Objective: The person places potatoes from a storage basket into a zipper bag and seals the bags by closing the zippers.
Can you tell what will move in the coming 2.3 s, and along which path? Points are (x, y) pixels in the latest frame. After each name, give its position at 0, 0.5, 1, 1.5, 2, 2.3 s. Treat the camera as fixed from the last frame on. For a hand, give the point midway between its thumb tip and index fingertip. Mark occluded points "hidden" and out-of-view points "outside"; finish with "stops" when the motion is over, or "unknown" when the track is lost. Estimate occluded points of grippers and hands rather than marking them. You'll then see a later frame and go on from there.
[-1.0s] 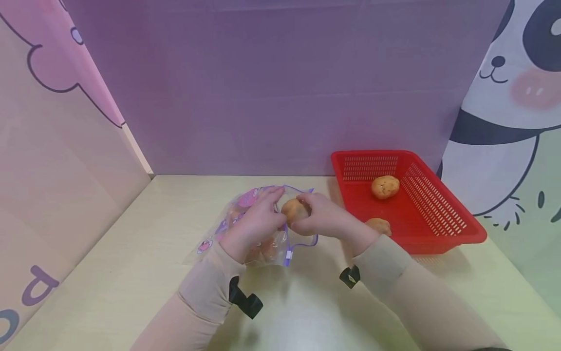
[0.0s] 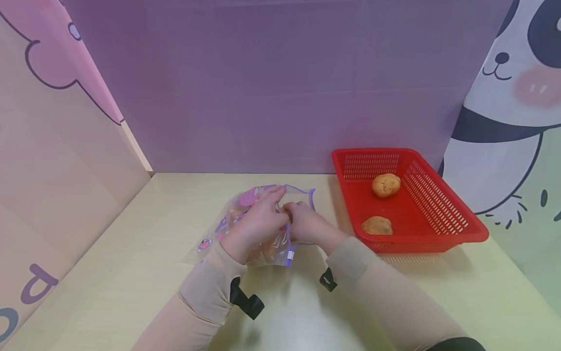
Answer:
small yellow potato: (288, 214) hidden hidden hidden (291, 233) (291, 233)
right hand: (274, 217) (273, 217) (268, 223) (276, 229) (302, 204) unknown

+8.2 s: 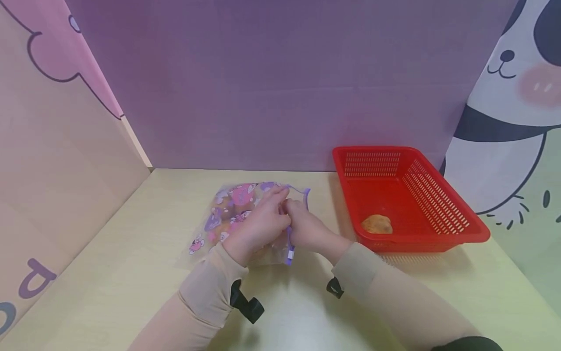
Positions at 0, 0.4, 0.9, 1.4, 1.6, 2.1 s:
right hand: (271, 219) (271, 219) (266, 221) (282, 213) (301, 196) unknown

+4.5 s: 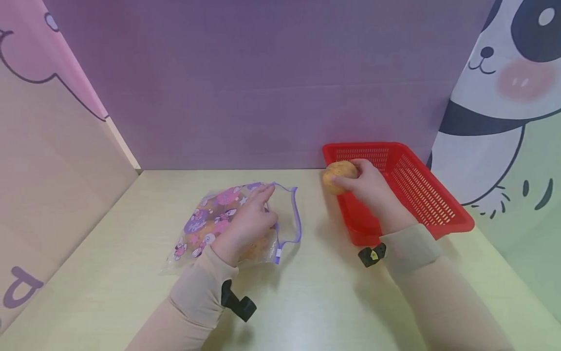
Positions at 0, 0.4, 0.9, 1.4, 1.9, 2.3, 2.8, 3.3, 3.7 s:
oblong yellow potato: (339, 177) (309, 191) (289, 214) (283, 219) (282, 214) (282, 219) (278, 217) (271, 205) hidden
left hand: (267, 199) (266, 199) (266, 199) (268, 199) (271, 202) (270, 201) (261, 193) (255, 188) unknown
right hand: (330, 171) (301, 183) (278, 209) (276, 217) (280, 214) (285, 217) (294, 231) (281, 217) unknown

